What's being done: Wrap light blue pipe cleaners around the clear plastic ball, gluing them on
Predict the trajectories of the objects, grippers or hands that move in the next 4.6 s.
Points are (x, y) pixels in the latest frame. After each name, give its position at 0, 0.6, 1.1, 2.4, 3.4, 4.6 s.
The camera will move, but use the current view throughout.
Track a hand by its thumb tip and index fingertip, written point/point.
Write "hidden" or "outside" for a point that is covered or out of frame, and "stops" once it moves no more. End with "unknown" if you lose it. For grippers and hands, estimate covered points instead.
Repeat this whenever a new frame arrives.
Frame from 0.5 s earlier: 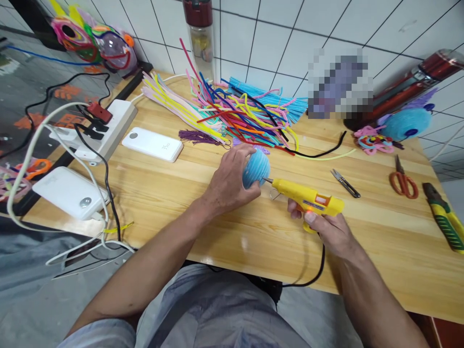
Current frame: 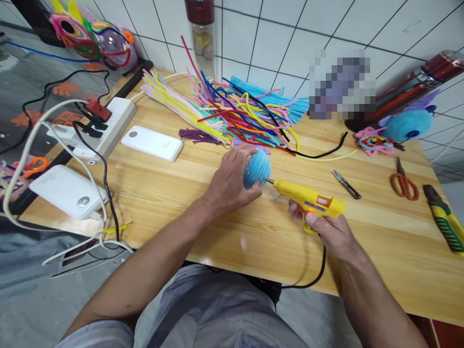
clear plastic ball partly wrapped in light blue pipe cleaners: (257, 168) (258, 169) (257, 170) (259, 174) (263, 177) (256, 167)
yellow hot glue gun: (310, 200) (310, 201) (310, 202) (309, 187) (316, 188) (316, 188)
left hand: (254, 183)/(260, 153) (255, 184)/(261, 154) (255, 184)/(262, 155) (256, 183)/(266, 160) (253, 167)/(254, 155) (264, 173)/(248, 143)
right hand: (304, 213)/(292, 207) (305, 213)/(292, 211) (304, 214)/(292, 212) (298, 195)/(311, 186) (271, 173)/(274, 163) (267, 180)/(264, 154)

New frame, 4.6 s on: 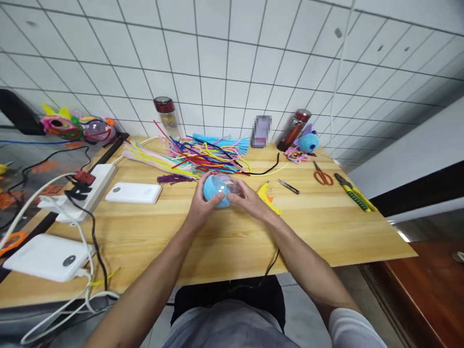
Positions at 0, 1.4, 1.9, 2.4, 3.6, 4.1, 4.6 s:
clear plastic ball partly wrapped in light blue pipe cleaners: (219, 189) (217, 182) (218, 181) (223, 179) stops
multicolored pipe cleaner creature with blue ball body: (304, 145) (309, 145) (306, 141) (277, 154) (267, 151) (285, 149) (301, 149)
left hand: (223, 191)/(211, 175) (219, 180)/(206, 174) (218, 180)/(206, 173) (224, 177)/(216, 170) (219, 173)/(219, 172) stops
right hand: (225, 195)/(224, 180) (310, 148)/(317, 139) (309, 142)/(306, 136) (284, 158)/(277, 145) (276, 157)/(268, 141) (290, 153)/(285, 142) (308, 152)/(303, 147)

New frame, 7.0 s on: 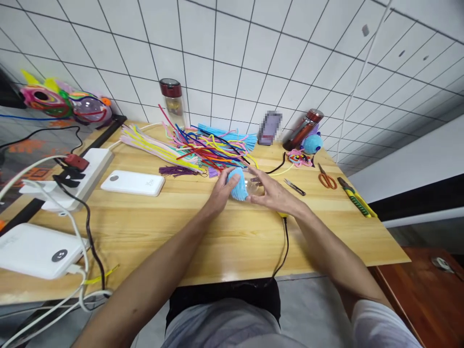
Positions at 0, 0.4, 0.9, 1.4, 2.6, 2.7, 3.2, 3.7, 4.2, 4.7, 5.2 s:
clear plastic ball partly wrapped in light blue pipe cleaners: (242, 185) (244, 184) (239, 190) (240, 188) (236, 187) (236, 188) (237, 189) (237, 190) (238, 190) (237, 189) (230, 187)
left hand: (239, 175)/(237, 169) (245, 182)/(240, 168) (242, 182)/(240, 175) (249, 194)/(242, 173) (238, 191)/(237, 172) (239, 193)/(238, 172) (246, 197)/(237, 171) (244, 195)/(237, 171) (244, 194)/(237, 172) (244, 194)/(237, 171) (220, 167)/(226, 164)
right hand: (245, 199)/(244, 164) (249, 200)/(248, 165) (246, 203)/(244, 174) (245, 200)/(247, 177) (265, 159)/(262, 153) (262, 146)/(258, 144) (259, 133)/(255, 131) (247, 139)/(250, 135) (256, 137)/(255, 136) (253, 146)/(251, 140) (251, 140)/(250, 139)

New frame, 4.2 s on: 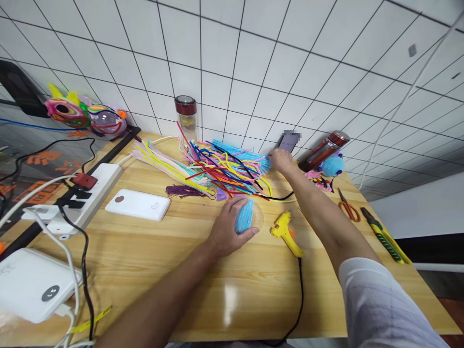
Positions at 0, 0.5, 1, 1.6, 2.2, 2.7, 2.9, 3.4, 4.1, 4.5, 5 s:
clear plastic ball partly wrapped in light blue pipe cleaners: (247, 217) (247, 216) (239, 216) (222, 203) stops
light blue pipe cleaner: hidden hidden hidden (250, 154) (256, 154) (302, 171) (328, 179) (386, 182) (380, 219) (336, 212) (309, 214)
left hand: (254, 228)/(248, 201) (255, 228)/(248, 201) (231, 201)/(237, 193) (245, 153)/(248, 154) unknown
right hand: (270, 156)/(268, 154) (266, 166)/(264, 159) (264, 158)/(263, 157) (262, 157)/(259, 157) (270, 159)/(268, 160) (332, 178)/(330, 181) (348, 194)/(350, 198) (317, 242)/(314, 232) (284, 227)/(279, 225) (283, 225)/(277, 227) (318, 208)/(305, 211)

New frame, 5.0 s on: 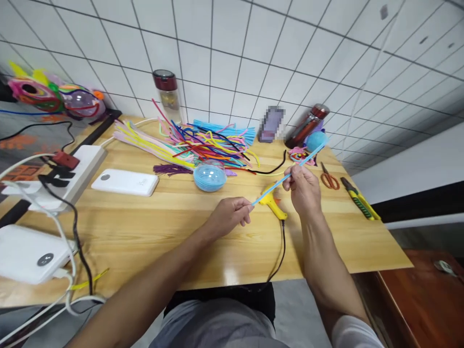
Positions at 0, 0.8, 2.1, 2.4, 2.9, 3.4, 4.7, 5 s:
light blue pipe cleaner: (289, 175) (297, 192) (289, 194) (286, 188) (286, 177) (287, 176) (295, 176) (305, 174)
left hand: (255, 208)/(251, 215) (253, 216)/(247, 226) (266, 221)/(260, 226) (257, 210)/(256, 218) (259, 209)/(257, 214) (262, 208)/(259, 215) (257, 213)/(257, 221) (260, 215)/(259, 221)
right hand: (294, 165)/(286, 174) (334, 157)/(326, 160) (312, 159)/(304, 164) (305, 162)/(295, 164) (288, 168)/(280, 171) (289, 172)/(282, 170) (295, 165)/(291, 170) (307, 163)/(303, 171)

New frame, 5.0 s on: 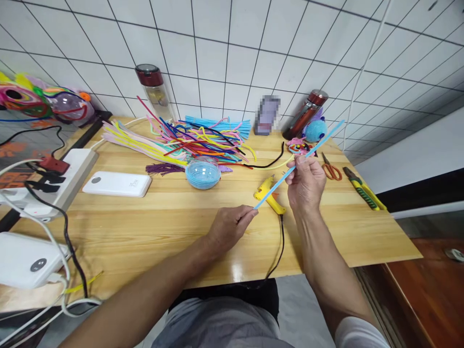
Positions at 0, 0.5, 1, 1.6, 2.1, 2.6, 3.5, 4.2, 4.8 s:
clear plastic ball partly wrapped in light blue pipe cleaners: (203, 173) (203, 173) (203, 173) (203, 173) (205, 175) (226, 184) stops
light blue pipe cleaner: (297, 165) (292, 165) (290, 163) (329, 187) (309, 198) (301, 197) stops
left hand: (254, 211)/(255, 217) (252, 209)/(254, 214) (252, 206)/(251, 208) (190, 163)/(178, 169) (208, 169)/(199, 174) (238, 196)/(218, 170) (229, 188)/(227, 169) (228, 190)/(225, 168) (224, 189)/(225, 167)
right hand: (300, 154)/(298, 162) (293, 159)/(282, 164) (289, 159)/(279, 176) (322, 169)/(326, 183) (303, 187)/(311, 194) (240, 186)/(241, 175) (237, 187)/(235, 176) (234, 188)/(233, 175) (233, 188)/(232, 175)

